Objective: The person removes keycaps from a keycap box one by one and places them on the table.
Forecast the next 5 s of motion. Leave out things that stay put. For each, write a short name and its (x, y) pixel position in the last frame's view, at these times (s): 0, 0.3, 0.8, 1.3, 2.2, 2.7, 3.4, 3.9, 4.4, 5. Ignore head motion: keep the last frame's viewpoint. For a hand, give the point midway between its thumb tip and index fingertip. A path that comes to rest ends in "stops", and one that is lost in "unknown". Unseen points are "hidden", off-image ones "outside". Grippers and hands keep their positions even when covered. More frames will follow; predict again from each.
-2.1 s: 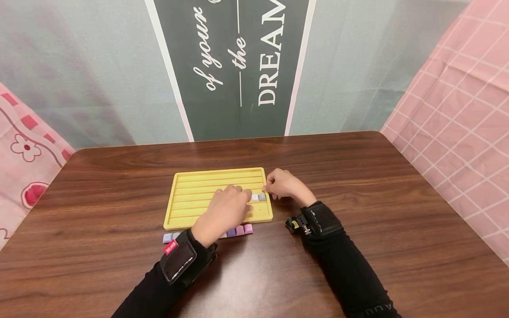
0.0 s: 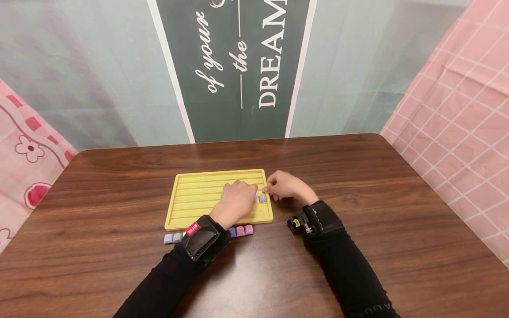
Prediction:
white keycap: (257, 199) (257, 200) hidden hidden hidden hidden (260, 216) (261, 228) stops
left hand: (257, 200) (257, 200) (256, 200) (257, 198) (258, 198) (258, 200) (264, 215) (263, 226) stops

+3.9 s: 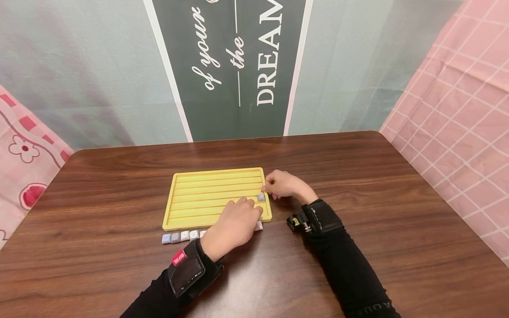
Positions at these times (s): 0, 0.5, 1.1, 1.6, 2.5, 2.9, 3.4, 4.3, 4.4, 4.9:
left hand: (262, 224) (261, 226) (260, 228) (260, 227) (247, 218) (224, 204) (200, 197) (183, 197) stops

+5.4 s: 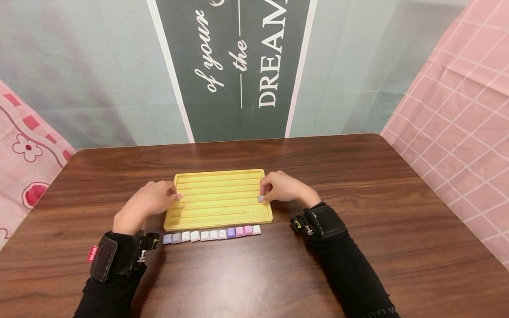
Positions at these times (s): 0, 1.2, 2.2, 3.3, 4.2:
lavender-gray keycap: (261, 199) (264, 204) (267, 222) (265, 228) (264, 229)
right hand: (268, 202) (270, 208) (276, 225) (273, 232) (270, 232)

